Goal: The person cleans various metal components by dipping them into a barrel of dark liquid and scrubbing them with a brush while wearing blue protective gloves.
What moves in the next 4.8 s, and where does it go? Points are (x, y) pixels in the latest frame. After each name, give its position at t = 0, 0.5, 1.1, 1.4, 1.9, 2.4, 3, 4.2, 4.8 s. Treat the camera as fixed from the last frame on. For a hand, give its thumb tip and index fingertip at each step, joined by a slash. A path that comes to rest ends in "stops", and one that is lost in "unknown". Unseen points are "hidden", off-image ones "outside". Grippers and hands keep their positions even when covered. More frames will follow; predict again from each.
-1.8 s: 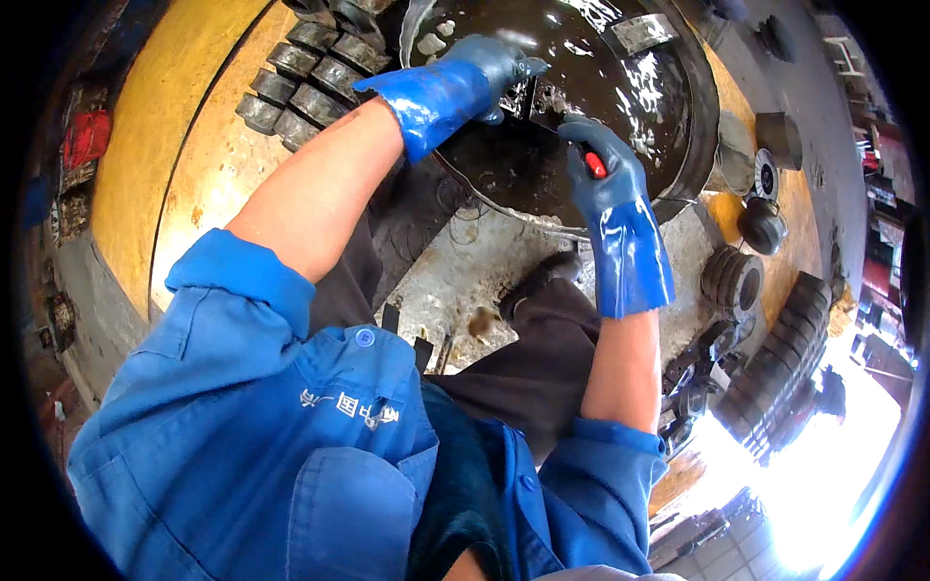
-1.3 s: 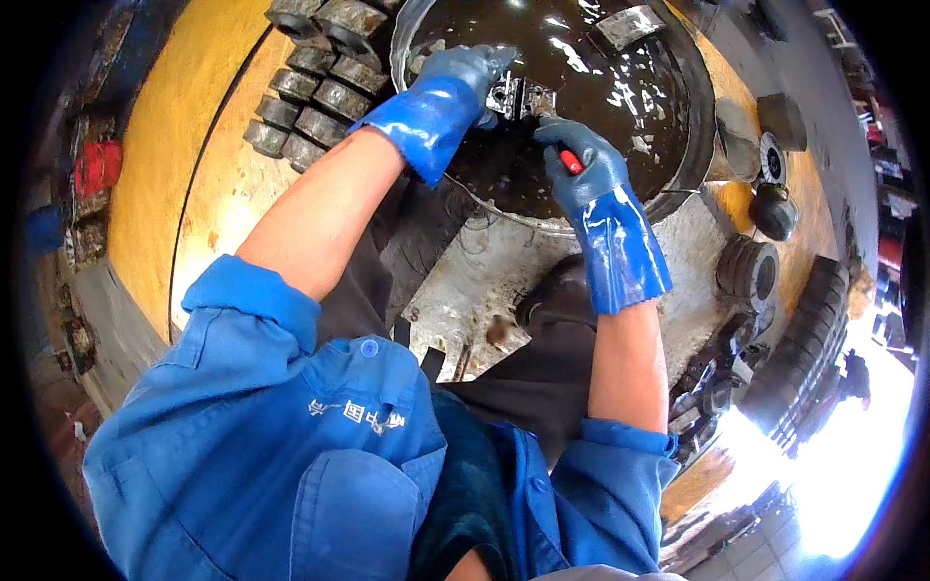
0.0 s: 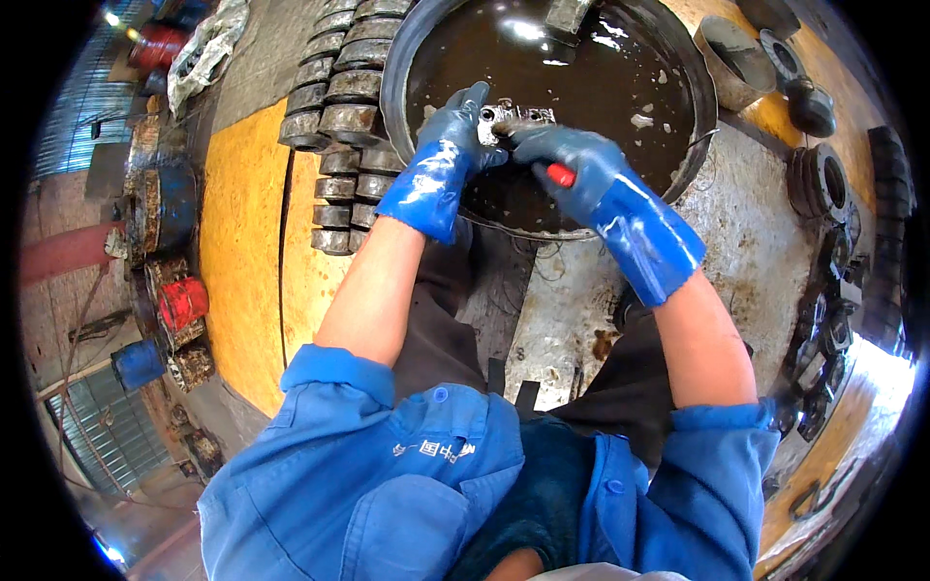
red-handled brush: (535, 155) (575, 105) (548, 116) (555, 113) (542, 108) (554, 94) (546, 142) (591, 139) (565, 165)
right hand: (545, 165)/(524, 153) (566, 115)/(558, 98) (541, 98)/(537, 95) (547, 101)/(540, 92) (537, 96)/(532, 87) (547, 87)/(545, 74) (534, 150)/(518, 133) (589, 146)/(576, 128) (573, 174)/(549, 161)

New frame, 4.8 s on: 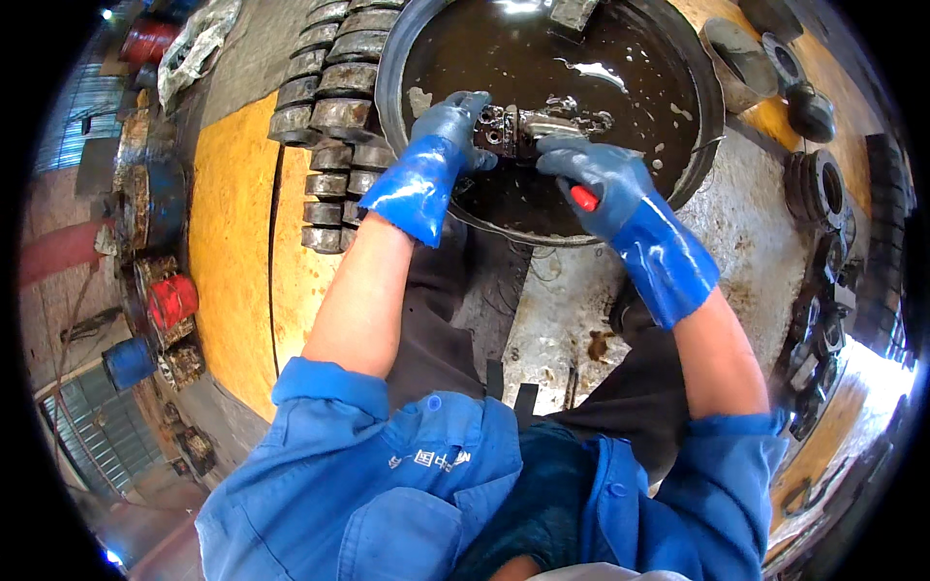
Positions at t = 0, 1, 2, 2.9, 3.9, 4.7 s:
red-handled brush: (567, 167) (604, 144) (536, 169) (551, 93) (605, 168) (556, 122)
right hand: (574, 176)/(551, 162) (599, 162)/(585, 143) (563, 205)/(530, 187) (559, 83)/(551, 74) (601, 149)/(602, 153) (561, 99)/(556, 99)

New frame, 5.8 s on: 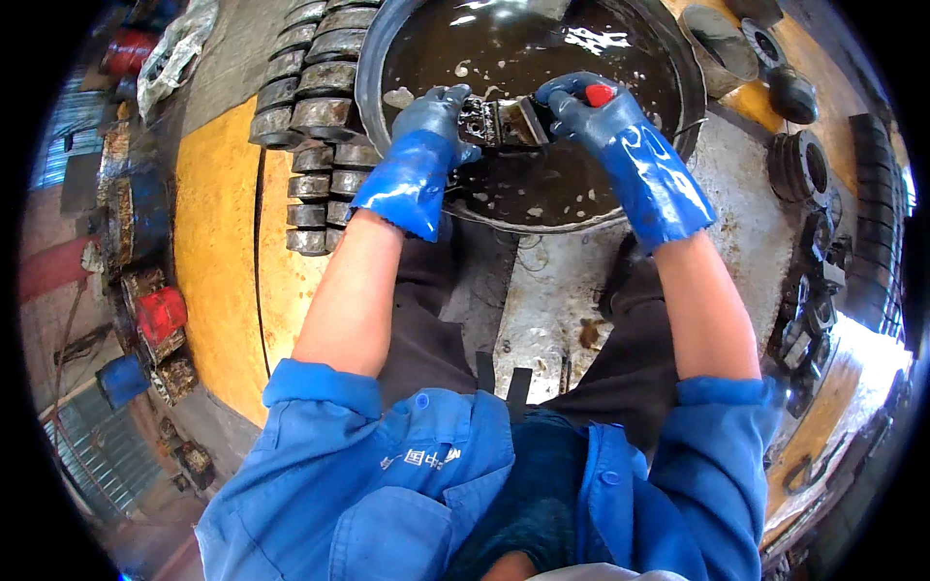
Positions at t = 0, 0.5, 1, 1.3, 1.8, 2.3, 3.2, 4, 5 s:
red-handled brush: (552, 112) (612, 131) (614, 141) stops
bent metal wire hook: (690, 125) (690, 125) (668, 110) (650, 99) (610, 79) (503, 122) (526, 96) (513, 122) (508, 127)
left hand: (467, 152)/(463, 90) (465, 152)/(458, 91) (465, 148)/(459, 97) (468, 150)/(463, 93) (480, 148)/(463, 83) (468, 128)/(463, 86) (479, 120)/(459, 80) (471, 150)/(455, 82) (488, 145)/(465, 87)
right hand: (555, 94)/(548, 90) (616, 100)/(617, 99) (685, 109)/(689, 109) (699, 127)/(698, 125) (689, 64)/(673, 50) (555, 114)/(542, 109) (567, 130)/(556, 114) (538, 150)/(539, 149) (517, 159)/(512, 174)

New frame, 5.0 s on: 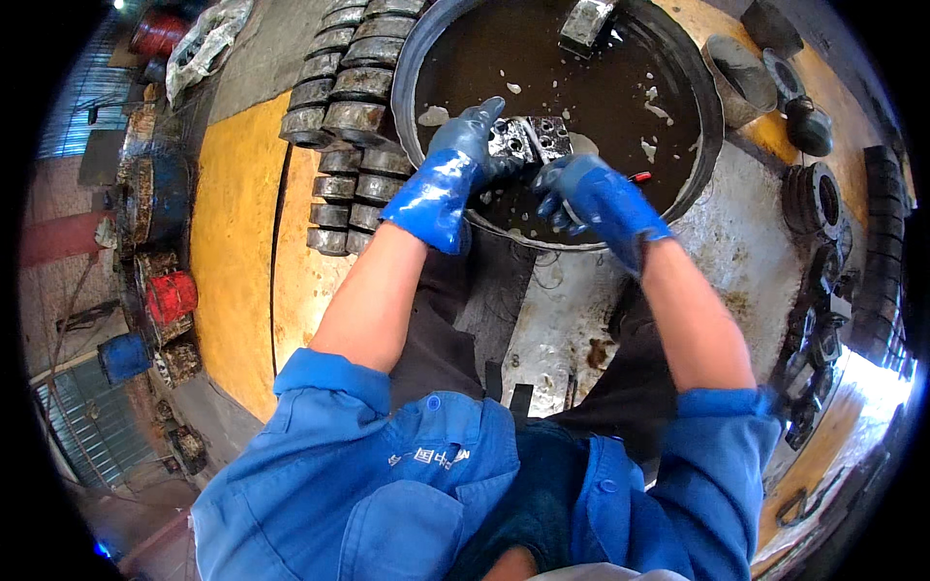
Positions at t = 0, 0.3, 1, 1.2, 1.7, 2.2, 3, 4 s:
bent metal wire hook: (538, 147) (532, 148) (595, 123) (589, 129) (579, 131) (567, 150) (571, 166) (576, 163)
right hand: (544, 178)/(537, 192) (532, 177)/(529, 191) (595, 162)/(587, 172) (595, 165)/(588, 177) (595, 174)/(591, 168) (591, 176)/(591, 174) (585, 187)/(591, 195) (587, 188)/(589, 198)

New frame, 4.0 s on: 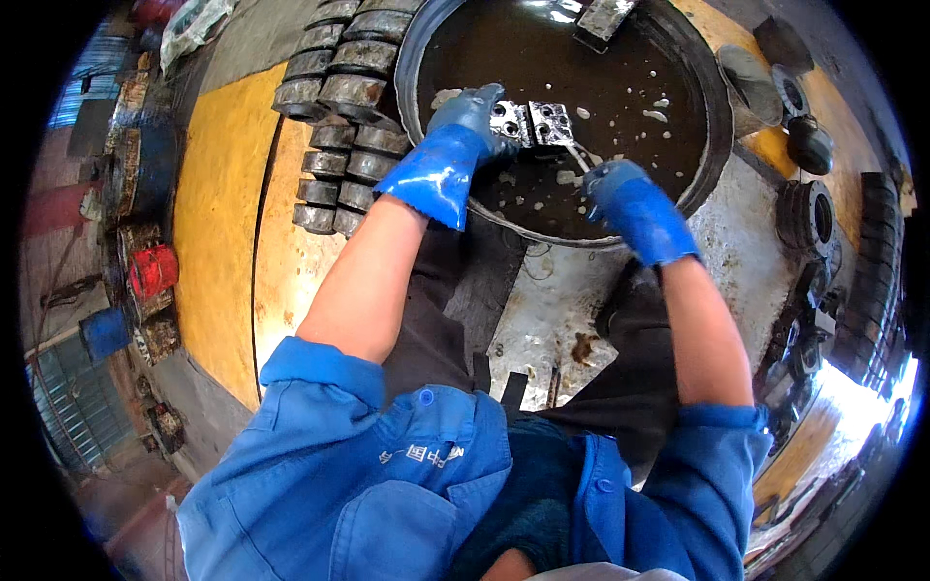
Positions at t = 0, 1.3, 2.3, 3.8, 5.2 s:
bent metal wire hook: (577, 157) (551, 134) (561, 138) (600, 133) (610, 120)
right hand: (586, 183)/(587, 194) (567, 170)/(565, 179) (569, 170)/(563, 184) (605, 171)/(600, 183) (615, 157)/(603, 165)

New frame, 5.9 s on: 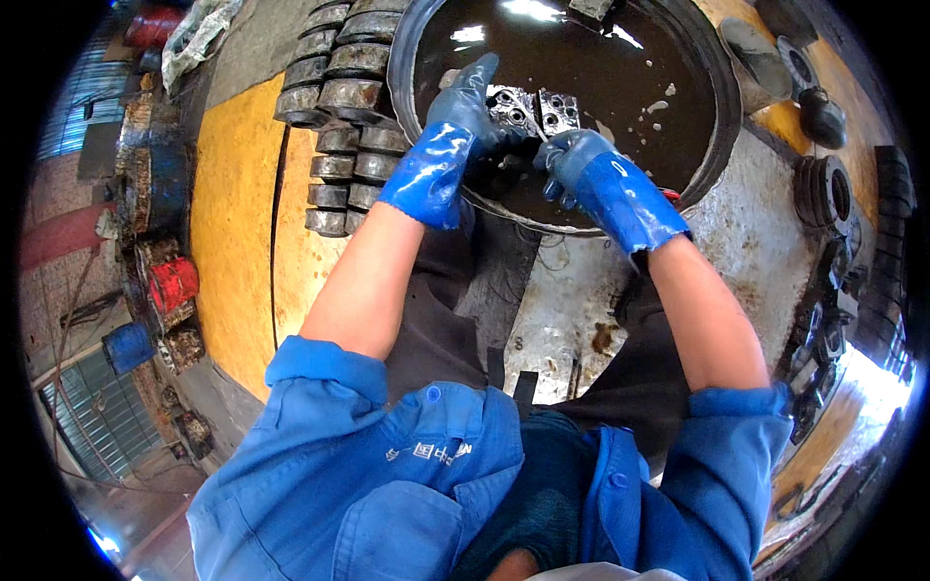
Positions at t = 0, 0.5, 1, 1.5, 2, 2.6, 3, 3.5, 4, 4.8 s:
bent metal wire hook: (536, 125) (569, 91) (550, 108) (554, 110) (582, 114) (582, 114) (584, 114) (589, 117) (571, 120) (570, 121)
right hand: (538, 156)/(541, 166) (582, 136)/(571, 144) (564, 133)/(569, 144) (565, 138)/(570, 146) (595, 144)/(596, 160) (592, 150)/(591, 167) (595, 148)/(595, 161) (606, 148)/(604, 159) (591, 150)/(597, 154) (580, 153)/(585, 162)

